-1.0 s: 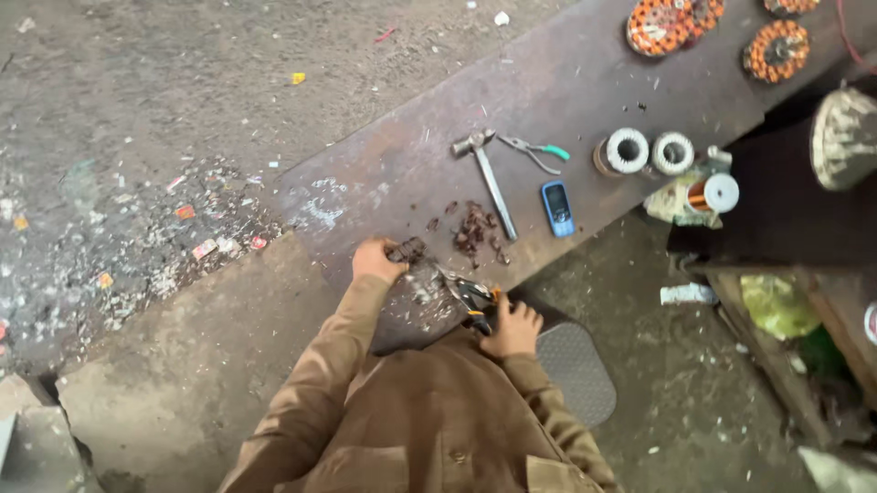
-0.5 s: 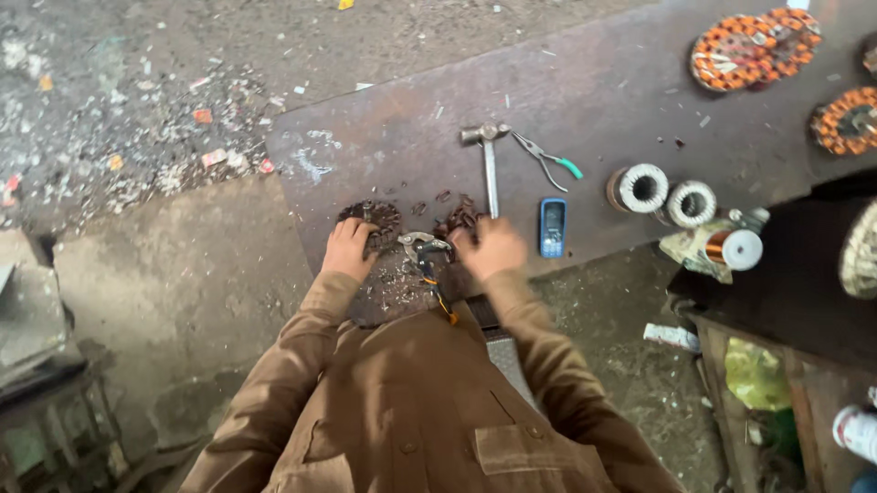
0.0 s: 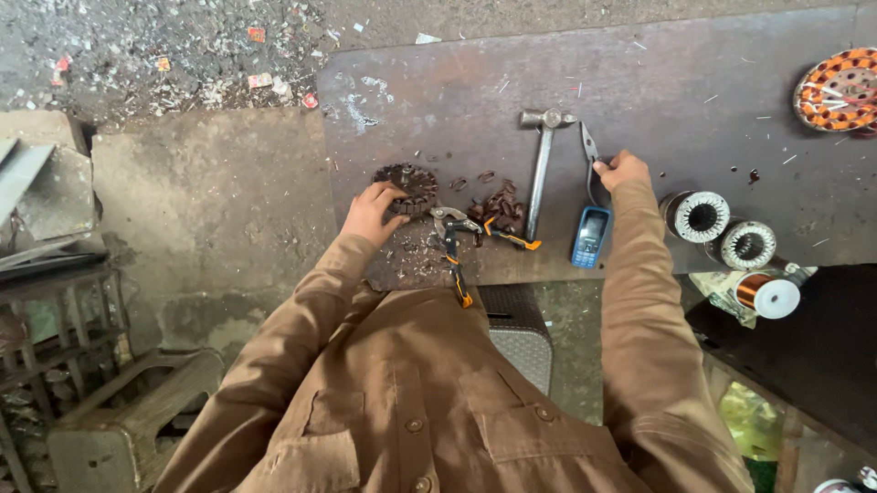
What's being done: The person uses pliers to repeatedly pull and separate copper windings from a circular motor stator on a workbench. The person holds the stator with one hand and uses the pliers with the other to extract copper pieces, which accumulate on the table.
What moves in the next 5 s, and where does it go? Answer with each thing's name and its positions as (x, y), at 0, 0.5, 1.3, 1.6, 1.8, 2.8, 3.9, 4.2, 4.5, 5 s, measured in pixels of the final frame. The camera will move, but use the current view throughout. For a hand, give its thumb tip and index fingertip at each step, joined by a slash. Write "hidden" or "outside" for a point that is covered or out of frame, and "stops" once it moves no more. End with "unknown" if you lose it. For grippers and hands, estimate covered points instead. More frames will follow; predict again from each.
dark round motor stator: (404, 190) (411, 188) (438, 176) (430, 174) (435, 172) (439, 170) stops
green-handled long-nose pliers: (593, 156) (600, 160) (470, 260) (445, 213) (447, 204) (431, 175) (419, 213) (408, 226) (436, 218) (412, 218)
left hand: (405, 222)/(401, 196) (415, 216)/(414, 192) (419, 203)/(430, 169) (419, 200)/(443, 156) (418, 201)/(444, 157) (427, 199)/(447, 150) (423, 200)/(449, 157) stops
right hand: (592, 163)/(614, 162) (606, 160)/(624, 162) (505, 244)/(507, 237) (473, 232)/(464, 228) (463, 218)/(466, 217) (469, 193)/(460, 194) (432, 245)/(437, 236) (427, 239)/(428, 230) (446, 242)/(448, 232) (426, 247)/(427, 238)

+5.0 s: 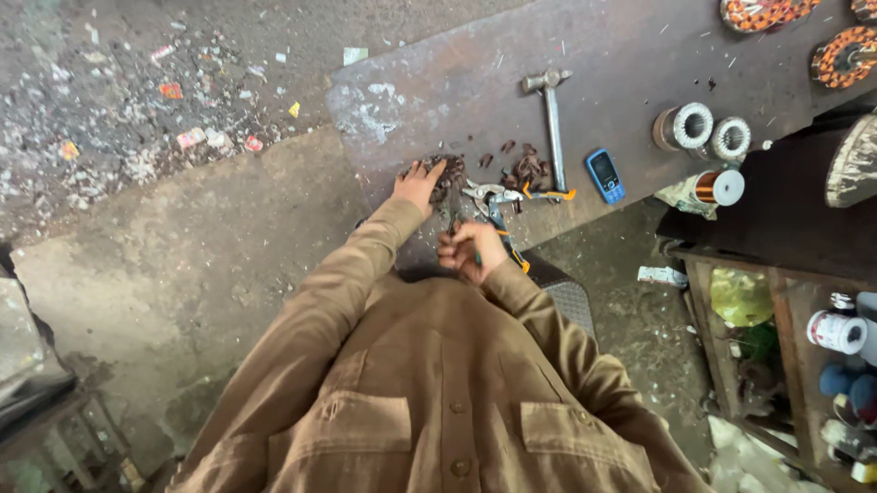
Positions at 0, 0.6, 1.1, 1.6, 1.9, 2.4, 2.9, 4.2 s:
green-handled long-nose pliers: (458, 227) (458, 222) (460, 217) (464, 230) (463, 212) (472, 228) (469, 225) (488, 221)
left hand: (433, 210)/(446, 163) (428, 207)/(446, 163) (428, 209)/(443, 165) (430, 211)/(445, 167) (429, 211)/(441, 169) (427, 206)/(440, 168) (424, 211)/(439, 170) (437, 217)/(434, 191)
right hand: (463, 251)/(461, 243) (455, 243)/(449, 238) (455, 240)/(467, 222) (441, 229)/(446, 231) (459, 229)/(469, 222) (462, 248)/(465, 230) (483, 251)/(475, 230) (501, 248)/(488, 237)

